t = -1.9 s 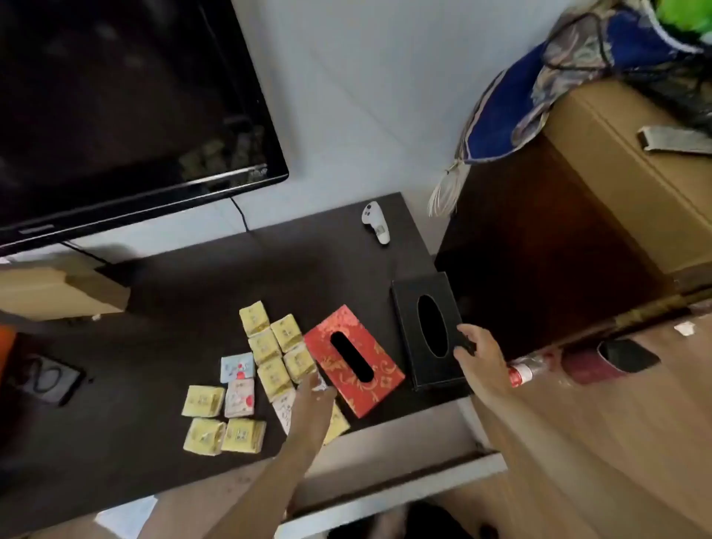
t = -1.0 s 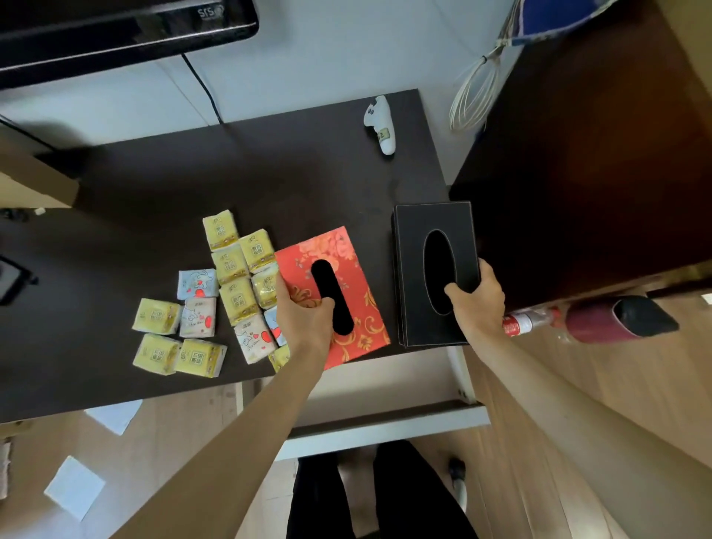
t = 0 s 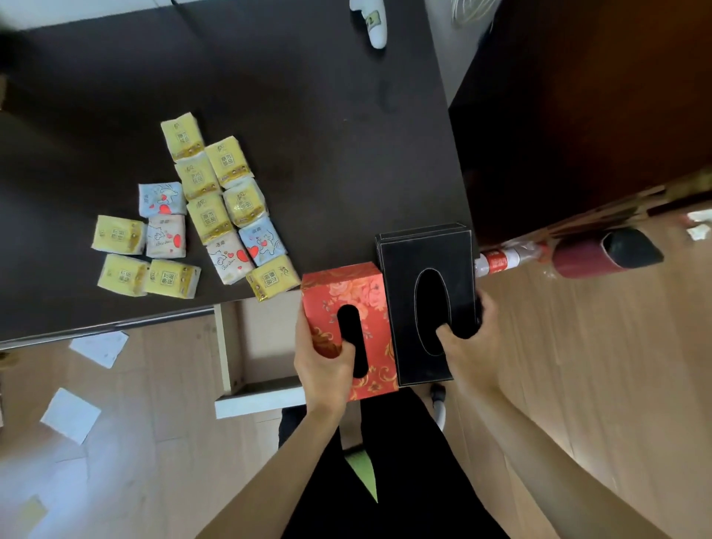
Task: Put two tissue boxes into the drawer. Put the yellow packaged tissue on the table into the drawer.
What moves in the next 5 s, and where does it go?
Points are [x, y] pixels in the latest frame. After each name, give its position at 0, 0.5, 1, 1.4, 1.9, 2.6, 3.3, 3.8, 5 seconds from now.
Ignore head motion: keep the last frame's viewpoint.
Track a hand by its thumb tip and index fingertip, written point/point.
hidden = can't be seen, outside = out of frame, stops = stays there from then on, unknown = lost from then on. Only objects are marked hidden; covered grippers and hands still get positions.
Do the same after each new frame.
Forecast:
red floral tissue box: [350, 333] [358, 376] [345, 366] [350, 368] [362, 375] [349, 363] stops
black leather tissue box: [431, 307] [429, 351] [409, 345] [416, 344] [424, 349] [401, 344] stops
yellow tissue pack: [182, 136] [182, 136] [182, 136] [182, 136] [182, 136] [182, 136] [186, 135] [161, 140] [280, 338]
yellow tissue pack: [228, 161] [228, 161] [228, 161] [228, 161] [228, 161] [228, 161] [228, 159] [265, 160] [306, 330]
left hand: [352, 327]/[310, 298] [352, 371]/[318, 338] [342, 369]/[313, 332] [341, 341]/[316, 302] [357, 334]/[350, 318] [269, 324]/[280, 312] [192, 132]/[165, 129] [168, 140]/[147, 124] [285, 345]/[270, 321]
right hand: [439, 328]/[462, 290] [441, 367]/[453, 333] [422, 355]/[449, 336] [420, 342]/[438, 307] [429, 327]/[424, 281] [350, 292]/[342, 284] [216, 163]/[246, 151] [255, 158]/[272, 143] [298, 356]/[290, 302]

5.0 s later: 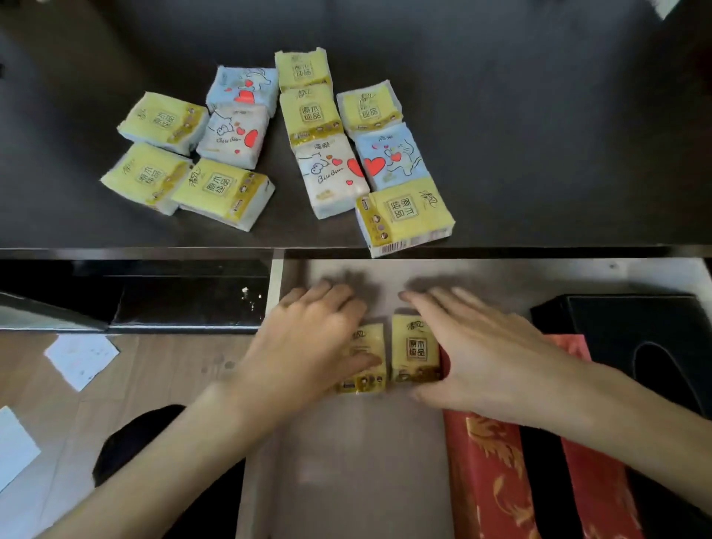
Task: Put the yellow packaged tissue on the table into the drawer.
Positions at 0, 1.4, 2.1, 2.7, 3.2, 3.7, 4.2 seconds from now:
yellow tissue pack: [362, 358] [363, 325] [353, 339] stops
yellow tissue pack: [415, 348] [404, 320] [402, 340] stops
yellow tissue pack: [310, 114] [310, 114] [310, 114] [322, 95] [333, 78] [498, 211] [488, 222]
yellow tissue pack: [404, 214] [404, 214] [404, 214] [414, 218] [486, 203] [562, 187] [569, 201]
left hand: [373, 369]/[352, 320] [365, 364]/[366, 299] [371, 356]/[367, 300] [329, 120]/[320, 125] [347, 98]/[328, 78] [524, 227]/[484, 207] [490, 261]/[493, 195]
right hand: [404, 391]/[399, 289] [404, 349]/[377, 298] [398, 340]/[398, 313] [417, 247]/[398, 211] [474, 233]/[477, 184] [539, 211]/[563, 156] [572, 244]/[578, 157]

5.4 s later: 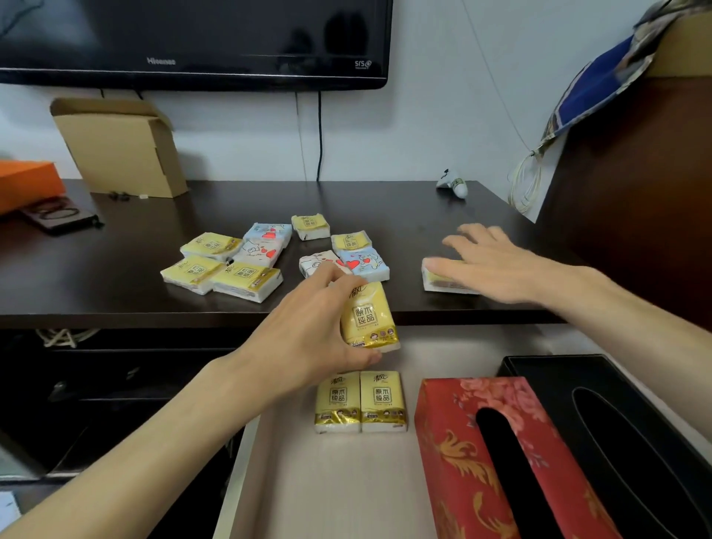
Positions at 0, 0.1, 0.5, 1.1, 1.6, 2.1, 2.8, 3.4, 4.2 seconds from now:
yellow tissue pack: [368, 317] [373, 315] [375, 321] [329, 462] [335, 471] [337, 474] [341, 467] [341, 459] [341, 459]
yellow tissue pack: [447, 277] [449, 274] [450, 288] [394, 421] [382, 465] [391, 469] [393, 464] [389, 456] [389, 456]
yellow tissue pack: [192, 273] [192, 273] [192, 273] [192, 273] [192, 273] [192, 273] [192, 273] [198, 272] [197, 297]
left hand: [388, 358]/[370, 274] [390, 354]/[372, 275] [395, 357]/[377, 286] [342, 508]/[344, 416] [346, 507]/[341, 428] [334, 478]/[336, 392] [345, 454]/[340, 407] [198, 286]/[192, 256] [208, 314]/[191, 306]
right hand: [430, 260]/[443, 250] [449, 293]/[438, 260] [444, 312]/[433, 264] [390, 477]/[370, 384] [368, 505]/[364, 428] [385, 490]/[379, 397] [376, 467]/[388, 407] [275, 283]/[265, 278] [267, 308]/[263, 288]

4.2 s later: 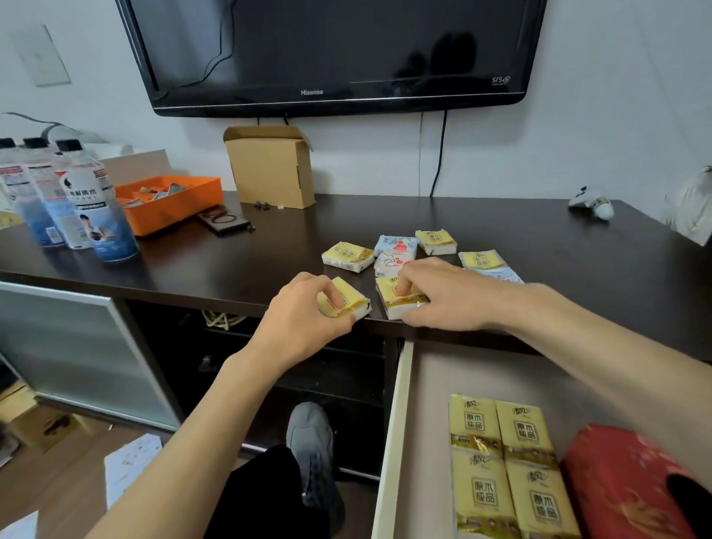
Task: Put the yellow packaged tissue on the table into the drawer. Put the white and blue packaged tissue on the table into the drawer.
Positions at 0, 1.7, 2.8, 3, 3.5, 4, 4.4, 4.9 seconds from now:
yellow tissue pack: [345, 300] outside outside outside stops
yellow tissue pack: [399, 296] outside outside outside stops
white cartoon tissue pack: [392, 264] [392, 264] [392, 264] [392, 264] [398, 279] [404, 295] [408, 309] [473, 387]
white cartoon tissue pack: [461, 287] [461, 287] [461, 287] [461, 287] [461, 287] [464, 295] [469, 310] [557, 396]
left hand: [356, 318]/[343, 308] outside outside/[498, 493] [514, 475]/[496, 446] [438, 286]/[437, 267] [414, 301]/[411, 280] [422, 331]/[417, 315] [495, 423]/[474, 383]
right hand: [406, 318]/[402, 299] outside outside/[558, 526] outside/[538, 458] [495, 291]/[477, 267] [466, 309]/[461, 286] [465, 328]/[471, 307] [554, 436]/[553, 380]

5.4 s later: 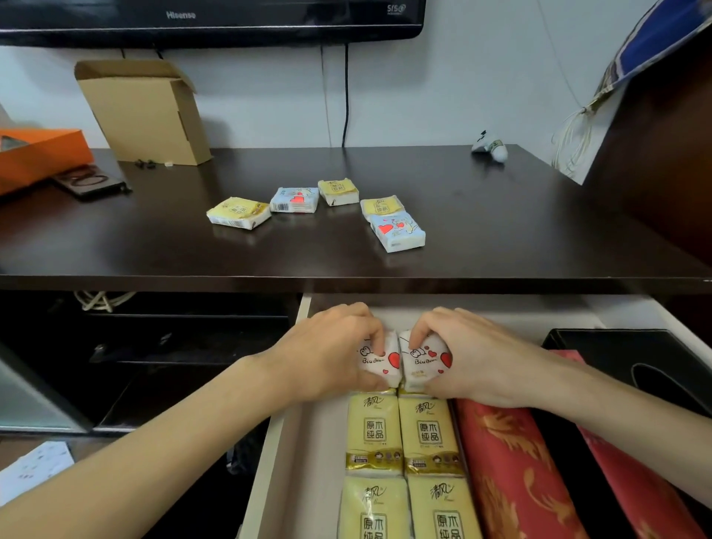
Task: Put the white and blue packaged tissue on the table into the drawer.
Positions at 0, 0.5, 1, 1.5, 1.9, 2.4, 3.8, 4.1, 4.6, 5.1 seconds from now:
yellow tissue pack: [238, 212] [238, 212] [238, 212] [238, 212] [238, 212] [238, 212] [238, 212] [238, 212] [238, 212] [265, 215]
blue cartoon tissue pack: [295, 199] [295, 199] [295, 199] [308, 205] [325, 231] [329, 248] [378, 436] [377, 434] [377, 424] [377, 424]
blue cartoon tissue pack: [397, 231] [397, 231] [397, 231] [393, 230] [390, 233] [384, 243] [435, 430] [435, 426] stops
left hand: [389, 389]/[379, 353] [385, 396]/[375, 358] [331, 233]/[331, 203] [327, 220]/[312, 219] [332, 233]/[316, 251] [336, 268]/[315, 270] [391, 478]/[402, 412] [396, 476]/[404, 410] [303, 237]/[303, 223] [278, 225]/[268, 226]
right hand: [424, 384]/[409, 345] [408, 393]/[406, 346] [397, 237]/[391, 219] [386, 239]/[384, 222] [386, 246]/[379, 218] [378, 263]/[371, 232] [424, 475]/[413, 410] [421, 472]/[417, 413] [381, 232]/[374, 221] [338, 209]/[342, 197]

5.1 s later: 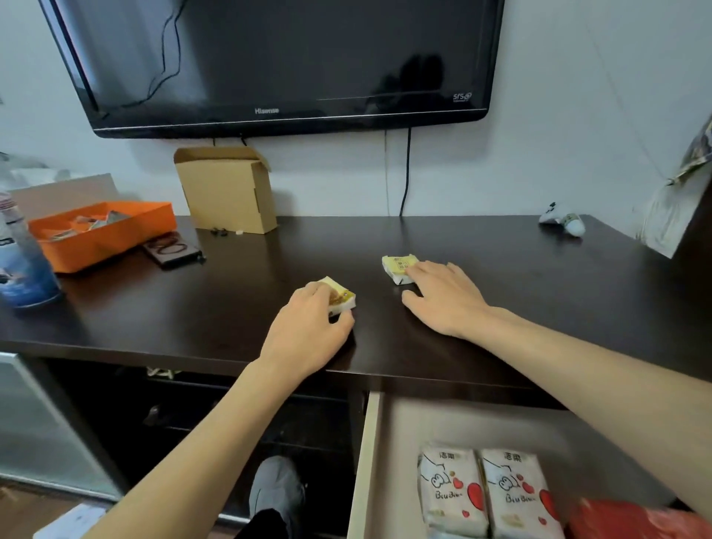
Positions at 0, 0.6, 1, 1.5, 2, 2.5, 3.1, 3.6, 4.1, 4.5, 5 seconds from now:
yellow tissue pack: [402, 268] [428, 335] [487, 399] [519, 504] outside outside stops
yellow tissue pack: [458, 293] [458, 293] [458, 293] [458, 293] [458, 293] [458, 293] [467, 312] [536, 446] [442, 489] [453, 486] outside
yellow tissue pack: [334, 296] [364, 325] [380, 372] [405, 467] outside outside stops
left hand: [347, 308]/[335, 306] [371, 344]/[367, 334] [387, 395]/[379, 362] unknown
right hand: [407, 290]/[409, 275] [428, 359]/[445, 345] [481, 447]/[490, 408] unknown

